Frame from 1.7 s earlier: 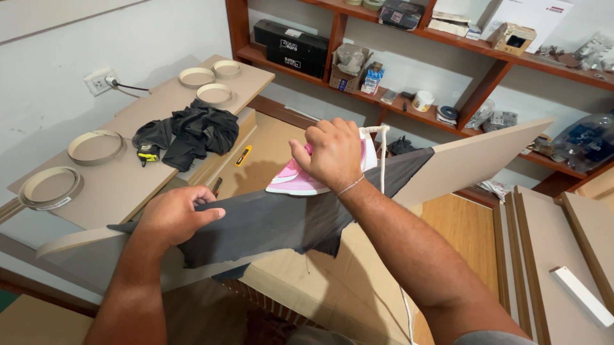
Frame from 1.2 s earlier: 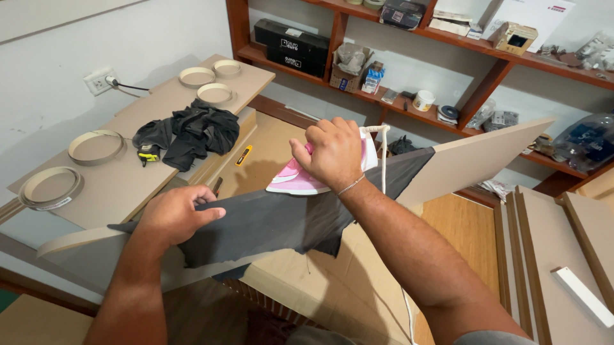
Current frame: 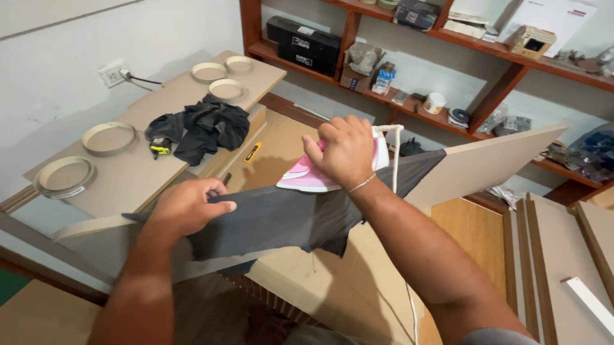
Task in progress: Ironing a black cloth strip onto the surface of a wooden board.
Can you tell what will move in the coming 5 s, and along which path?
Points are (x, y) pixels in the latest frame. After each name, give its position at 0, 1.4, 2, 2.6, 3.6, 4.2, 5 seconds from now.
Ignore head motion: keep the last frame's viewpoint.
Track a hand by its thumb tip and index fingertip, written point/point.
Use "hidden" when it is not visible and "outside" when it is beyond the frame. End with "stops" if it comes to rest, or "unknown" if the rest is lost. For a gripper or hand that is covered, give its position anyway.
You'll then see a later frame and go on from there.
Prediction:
pink and white iron: (334, 166) (278, 175) (270, 172) (270, 175) (264, 176) (257, 178) (257, 179)
left hand: (232, 206)/(225, 200) (233, 197)/(225, 167) (189, 159)/(212, 154) (209, 176)/(211, 162) (202, 215)/(197, 202) (207, 222)/(189, 210) (213, 218)/(188, 214)
right hand: (304, 138)/(326, 145) (237, 164)/(259, 145) (232, 168)/(261, 149) (236, 162)/(266, 154) (226, 162)/(259, 155) (222, 165)/(253, 155) (216, 162)/(248, 154)

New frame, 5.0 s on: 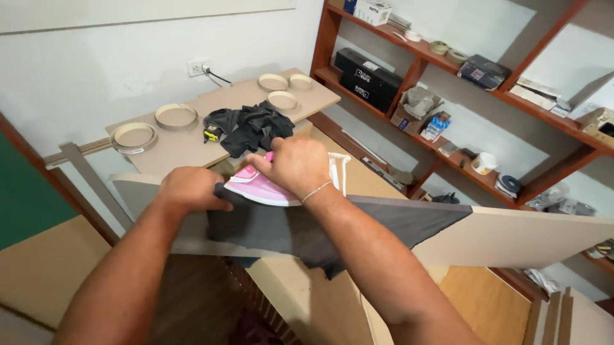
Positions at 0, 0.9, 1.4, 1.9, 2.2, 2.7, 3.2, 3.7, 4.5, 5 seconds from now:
pink and white iron: (281, 184) (280, 184) (280, 185) (281, 185) (280, 185) (280, 184) (280, 184) (282, 183) (362, 192) (287, 185)
right hand: (251, 159)/(280, 160) (252, 162)/(280, 163) (252, 162)/(280, 162) (252, 164)/(280, 163) (252, 163)/(279, 163) (252, 162)/(279, 161) (252, 161)/(281, 163) (253, 161)/(281, 163) (342, 171)/(364, 171) (258, 164)/(286, 163)

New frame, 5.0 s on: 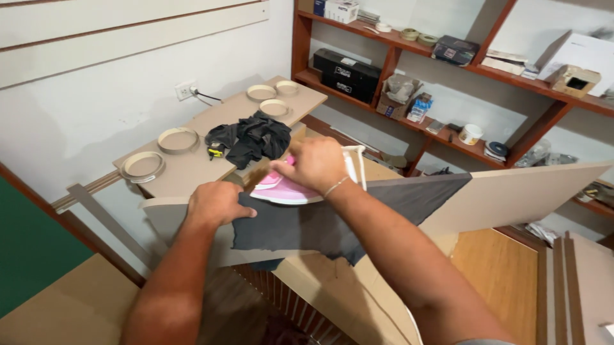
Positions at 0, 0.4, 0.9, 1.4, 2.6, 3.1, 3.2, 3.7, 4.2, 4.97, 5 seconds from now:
pink and white iron: (301, 181) (337, 181) (427, 171) (444, 170) (302, 180) (373, 178) (390, 176) (451, 171) (395, 174) (303, 181) (303, 181)
black cloth strip: (317, 225) (328, 224) (331, 215) (332, 218) (320, 224) (332, 221) (331, 220) (336, 217) (334, 220) (322, 226) (322, 226)
right hand: (273, 167)/(297, 161) (314, 167)/(336, 165) (407, 157)/(424, 154) (427, 152)/(441, 152) (274, 163)/(297, 161) (350, 160)/(368, 159) (370, 158)/(388, 157) (434, 150)/(457, 159) (374, 157)/(394, 156) (274, 164)/(297, 161) (274, 164)/(296, 161)

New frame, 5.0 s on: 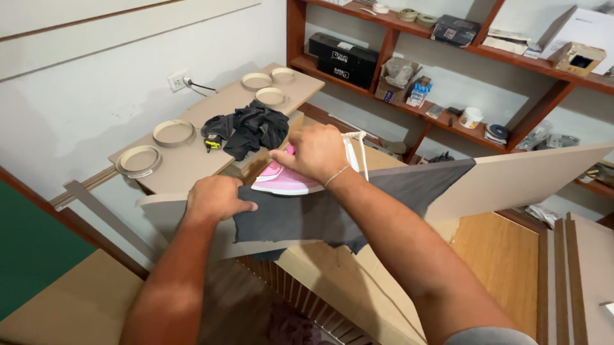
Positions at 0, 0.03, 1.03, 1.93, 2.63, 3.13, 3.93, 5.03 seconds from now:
pink and white iron: (304, 171) (304, 171) (433, 158) (405, 158) (343, 162) (305, 165) (320, 176) (447, 157)
black cloth strip: (324, 215) (324, 215) (333, 207) (333, 207) (330, 216) (323, 211) (331, 218) (332, 205)
right hand: (275, 154)/(297, 150) (274, 154)/(297, 150) (414, 142)/(431, 141) (386, 140)/(405, 141) (318, 143)/(337, 143) (277, 146)/(300, 146) (292, 162)/(318, 159) (432, 140)/(450, 139)

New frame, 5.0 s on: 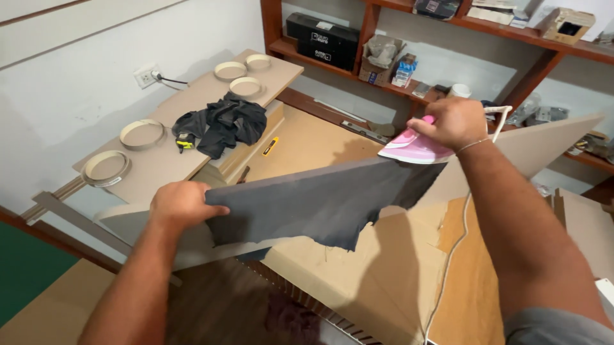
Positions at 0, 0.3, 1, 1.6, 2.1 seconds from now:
pink and white iron: (429, 142) (413, 146) (293, 168) (265, 174) (266, 174)
black cloth strip: (312, 199) (315, 203) (306, 208) (296, 213) (284, 219)
left hand: (226, 211)/(207, 205) (226, 210)/(207, 203) (222, 210)/(206, 202) (222, 213)/(208, 199) (175, 210)/(174, 201)
right hand: (412, 124)/(431, 122) (394, 128)/(414, 123) (261, 153)/(287, 146) (229, 158)/(259, 151) (230, 158)/(260, 153)

